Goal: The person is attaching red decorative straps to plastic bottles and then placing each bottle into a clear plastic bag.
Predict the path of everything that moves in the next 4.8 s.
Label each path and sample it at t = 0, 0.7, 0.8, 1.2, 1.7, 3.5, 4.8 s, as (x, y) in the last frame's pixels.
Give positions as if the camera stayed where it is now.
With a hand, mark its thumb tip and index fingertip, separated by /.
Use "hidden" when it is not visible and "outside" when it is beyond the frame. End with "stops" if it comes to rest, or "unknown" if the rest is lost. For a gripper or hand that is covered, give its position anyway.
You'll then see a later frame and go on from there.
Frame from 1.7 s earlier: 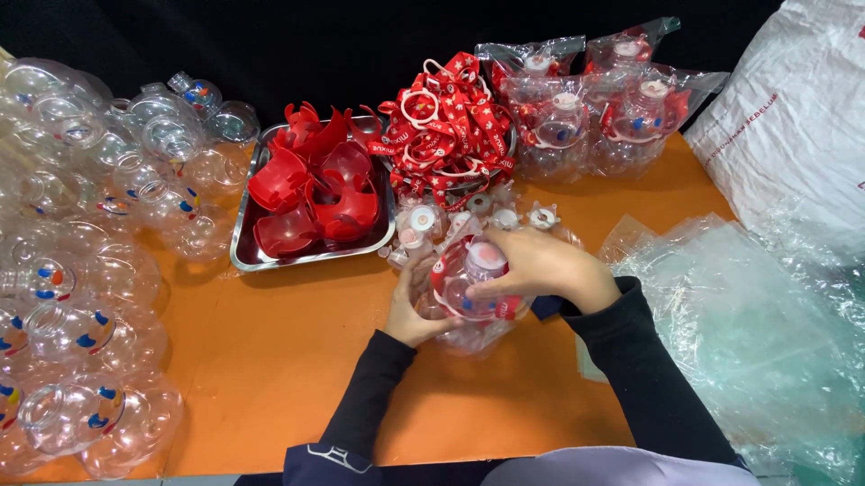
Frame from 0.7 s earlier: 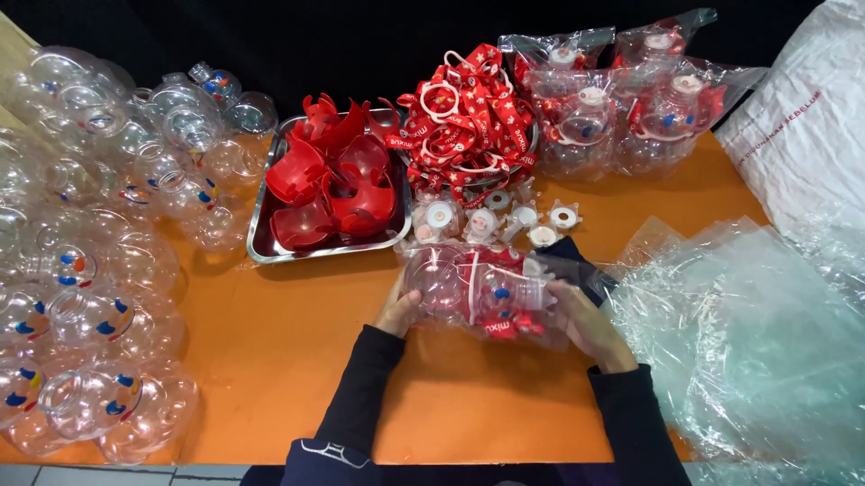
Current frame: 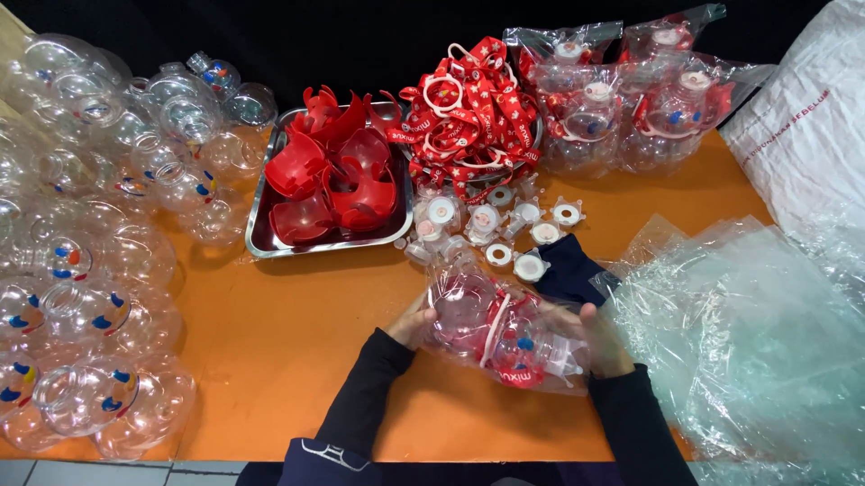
clear bottle with red strap in a plastic bag: (501, 328) (494, 316) (495, 315) (497, 322) (493, 320) (495, 303) (490, 301)
left hand: (441, 314)/(456, 270) (416, 293)/(443, 274) (418, 293)/(447, 270) (425, 292)/(458, 275) (416, 283)/(452, 268) (413, 291)/(429, 257) (438, 292)/(449, 251)
right hand: (589, 296)/(532, 305) (565, 317)/(546, 281) (561, 314)/(538, 280) (521, 311)/(498, 273) (523, 307)/(520, 315) (568, 298)/(542, 285) (524, 323)/(516, 290)

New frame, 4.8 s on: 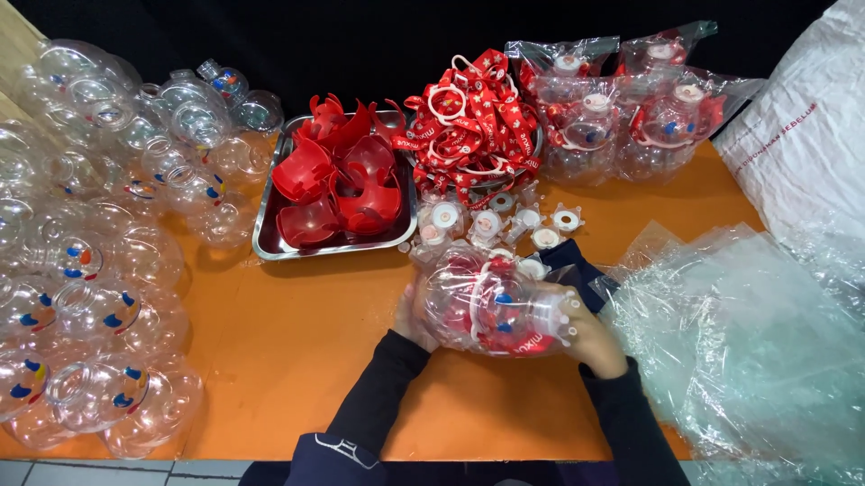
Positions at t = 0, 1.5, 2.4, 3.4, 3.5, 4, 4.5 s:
clear bottle with red strap in a plastic bag: (492, 302) (522, 301) (488, 286) (500, 296) stops
left hand: (441, 293)/(451, 253) (471, 330)/(476, 283) (499, 353)/(459, 273) (499, 344)/(463, 255) (502, 342)/(466, 254) (503, 346)/(476, 260) (506, 349)/(464, 253)
right hand: (525, 324)/(516, 292) (603, 218)/(544, 213) (559, 225)/(566, 186) (449, 240)/(500, 270) (445, 232)/(493, 261) (463, 240)/(487, 252) (469, 233)/(481, 266)

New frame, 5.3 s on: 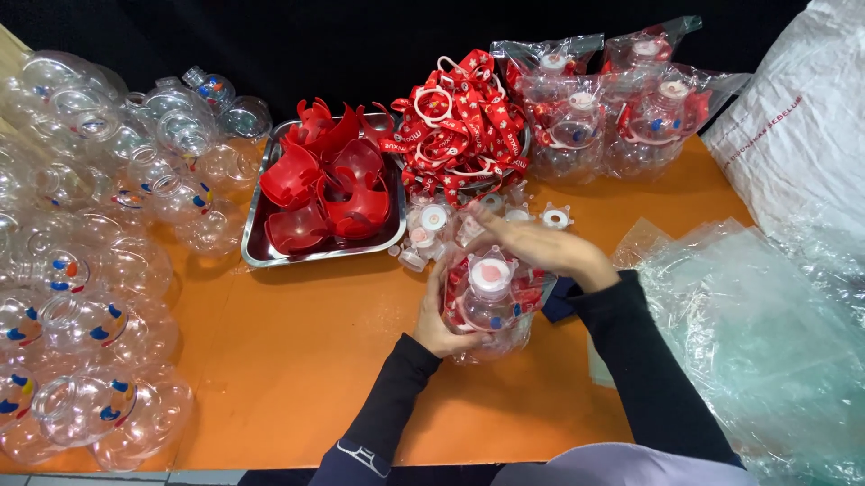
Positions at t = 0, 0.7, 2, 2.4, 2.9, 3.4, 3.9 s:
left hand: (493, 343)/(450, 251) (493, 342)/(457, 254) (481, 330)/(434, 242) (496, 309)/(446, 233) (488, 312)/(455, 244) (485, 314)/(450, 256) (462, 296)/(464, 258)
right hand: (473, 193)/(470, 243) (470, 230)/(494, 256) (549, 268)/(553, 237) (570, 276)/(539, 256) (578, 273)/(573, 272) (598, 266)/(586, 247) (574, 273)/(575, 273)

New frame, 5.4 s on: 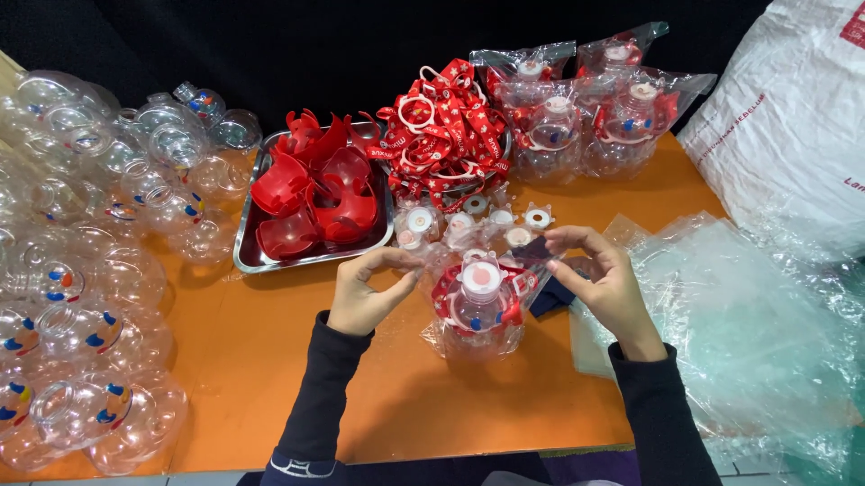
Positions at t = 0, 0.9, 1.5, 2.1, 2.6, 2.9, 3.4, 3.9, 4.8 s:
left hand: (420, 274)/(420, 259) (408, 268)/(413, 276) (410, 271)/(410, 278) (424, 274)/(419, 265) (413, 271)/(400, 249) (420, 283)/(407, 247) (450, 275)/(439, 273) (450, 294)/(437, 259) (461, 357)/(442, 281)
right hand: (551, 263)/(547, 234) (558, 266)/(551, 271) (568, 266)/(555, 270) (576, 258)/(554, 262) (559, 264)/(551, 258) (561, 263)/(563, 237) (532, 270)/(530, 257) (531, 273)/(529, 235) (511, 337)/(529, 271)

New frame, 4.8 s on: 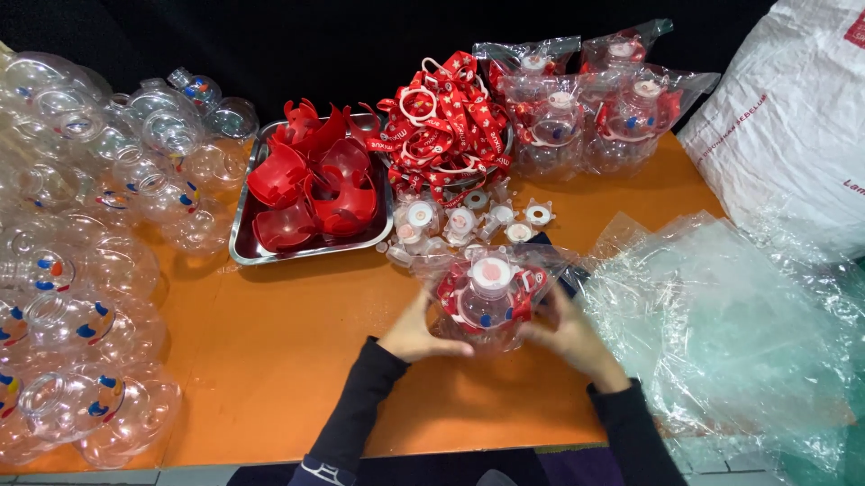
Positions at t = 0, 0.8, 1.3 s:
clear bottle with red strap in a plastic bag: (489, 296) (471, 264) (470, 264)
left hand: (461, 352)/(442, 276) (467, 334)/(439, 251) (473, 341)/(443, 254)
right hand: (512, 333)/(531, 267) (471, 331)/(499, 260) (482, 331)/(512, 267)

